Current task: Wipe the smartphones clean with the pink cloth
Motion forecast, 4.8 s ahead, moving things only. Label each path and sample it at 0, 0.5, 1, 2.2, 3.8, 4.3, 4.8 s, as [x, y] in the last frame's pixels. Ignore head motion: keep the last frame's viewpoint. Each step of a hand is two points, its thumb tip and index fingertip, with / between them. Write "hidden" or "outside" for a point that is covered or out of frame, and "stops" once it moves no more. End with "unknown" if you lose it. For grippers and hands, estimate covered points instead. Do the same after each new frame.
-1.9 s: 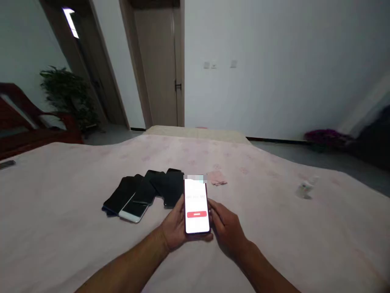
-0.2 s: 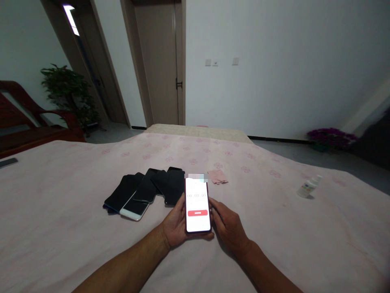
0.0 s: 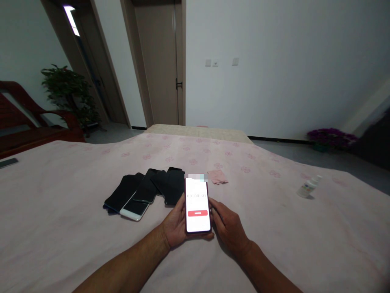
smartphone in a red case: [197, 205] [198, 205] [197, 205] [145, 183] [32, 195] stops
left hand: [188, 193]/[207, 201] [188, 193]/[206, 201] [187, 193]/[206, 201] [141, 174]/[151, 174] unknown
right hand: [214, 210]/[206, 198] [214, 210]/[206, 197] [215, 210]/[207, 197] [212, 211]/[207, 198] [211, 212]/[203, 205] stops

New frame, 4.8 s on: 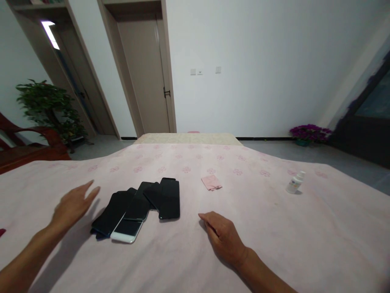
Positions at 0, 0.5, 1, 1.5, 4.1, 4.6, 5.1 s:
black smartphone: [169, 199] [172, 199] [191, 202] [189, 204] [196, 207] stops
small pink cloth: [211, 182] [211, 182] [209, 183] [214, 194] [214, 200] [214, 200] [211, 199]
black-framed eyeglasses: hidden hidden hidden hidden outside [375, 223] [375, 223]
right hand: [207, 223]/[197, 217] [212, 208]/[202, 201] [214, 187]/[211, 181] [223, 196]/[219, 196] [388, 229]/[381, 227] [276, 205]/[270, 202] [219, 204]/[211, 201]

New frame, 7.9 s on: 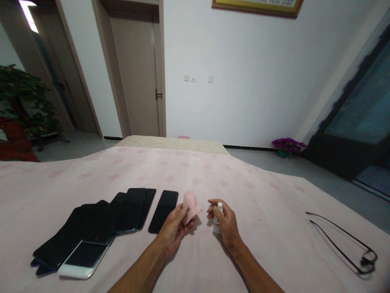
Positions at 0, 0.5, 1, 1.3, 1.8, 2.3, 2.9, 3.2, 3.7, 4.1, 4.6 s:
small pink cloth: [191, 207] [191, 212] [187, 210] [187, 216] [191, 216] [187, 221] [181, 217] [184, 217] stops
small white spray bottle: [218, 218] [218, 220] [218, 220] [218, 220] [218, 220] [218, 220] [218, 220] [210, 224] [205, 225] [205, 228] [200, 231]
left hand: [190, 207]/[190, 206] [184, 204]/[190, 203] [186, 206]/[189, 203] [186, 213]/[188, 208] [181, 204]/[196, 203] [185, 206]/[188, 196] [180, 203]/[182, 197] [183, 204]/[187, 200] [183, 206]/[186, 200] [190, 207]/[188, 199] [183, 198]/[191, 194]
right hand: [212, 206]/[210, 202] [221, 208]/[218, 197] [211, 215]/[206, 197] [194, 214]/[198, 196] [196, 218]/[191, 203] [203, 217]/[197, 201] [214, 213]/[214, 199] [211, 208]/[208, 201] [206, 206]/[204, 204] [213, 203]/[205, 215] [205, 206]/[202, 226]

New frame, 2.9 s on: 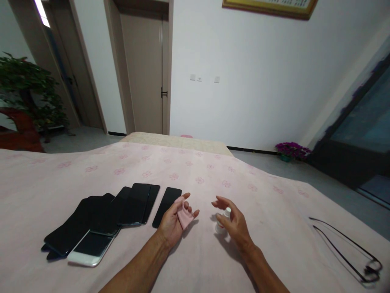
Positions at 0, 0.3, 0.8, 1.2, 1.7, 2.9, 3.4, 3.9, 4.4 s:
small white spray bottle: [223, 221] [221, 220] [216, 221] [217, 224] [213, 226] [206, 228] [207, 228] [210, 227] [211, 227]
left hand: [185, 200]/[187, 195] [187, 202]/[191, 198] [188, 204]/[190, 198] [194, 204]/[193, 197] [188, 196]/[196, 192] [189, 197]/[198, 193] [185, 197]/[198, 193] stops
right hand: [218, 212]/[218, 198] [215, 207]/[212, 200] [211, 205]/[208, 203] [217, 202]/[209, 213] [210, 205]/[205, 224] [201, 211]/[201, 223] [202, 209]/[201, 221] [205, 207]/[204, 219] [205, 206]/[204, 217]

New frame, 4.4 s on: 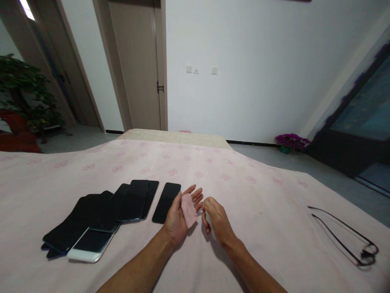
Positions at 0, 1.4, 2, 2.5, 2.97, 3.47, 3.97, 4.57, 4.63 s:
small pink cloth: [188, 211] [186, 209] [185, 208] [185, 212] [186, 214] [185, 211] [186, 215] [203, 202] [202, 202]
small white spray bottle: [208, 220] [208, 219] [211, 219] [215, 220] [278, 191] [278, 193] stops
left hand: [182, 190]/[194, 186] [181, 190]/[191, 186] [180, 190]/[189, 185] [186, 196]/[188, 190] [187, 197]/[190, 192] [183, 194]/[189, 189] [187, 197]/[188, 188] [180, 203]/[179, 189] [180, 209]/[177, 193]
right hand: [204, 199]/[204, 211] [205, 201]/[205, 213] [207, 202]/[205, 211] [209, 228]/[207, 221] [264, 188]/[269, 189] unknown

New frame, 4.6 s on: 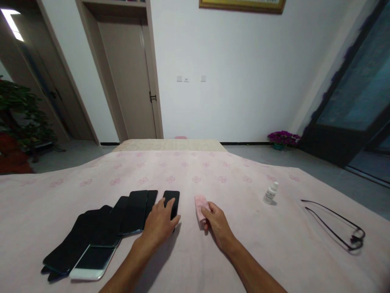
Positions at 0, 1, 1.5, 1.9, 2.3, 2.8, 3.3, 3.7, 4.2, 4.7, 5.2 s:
black smartphone: [170, 211] [188, 217] [189, 220] [189, 220] [189, 220] [190, 220] [190, 220] [190, 219] [189, 218] stops
small pink cloth: [201, 207] [207, 206] [197, 208] [194, 209] [190, 200] [188, 198] [191, 204] [191, 209] [188, 212] [186, 214] [183, 220]
left hand: [180, 216]/[176, 200] [190, 239]/[188, 212] [186, 242]/[189, 223] [187, 241]/[189, 225] [187, 242]/[189, 224] [187, 241]/[189, 224] [187, 241]/[188, 225] [187, 241]/[188, 226] [186, 239]/[187, 227] [185, 237]/[186, 223] [185, 236]/[184, 221]
right hand: [201, 207]/[203, 213] [206, 204]/[207, 201] [201, 211]/[193, 207] [200, 214]/[192, 213] [195, 204]/[190, 205] [194, 201]/[189, 203] [197, 209]/[190, 209] [198, 214]/[191, 214] [195, 218]/[189, 219] [193, 219]/[187, 221] [188, 221]/[182, 222]

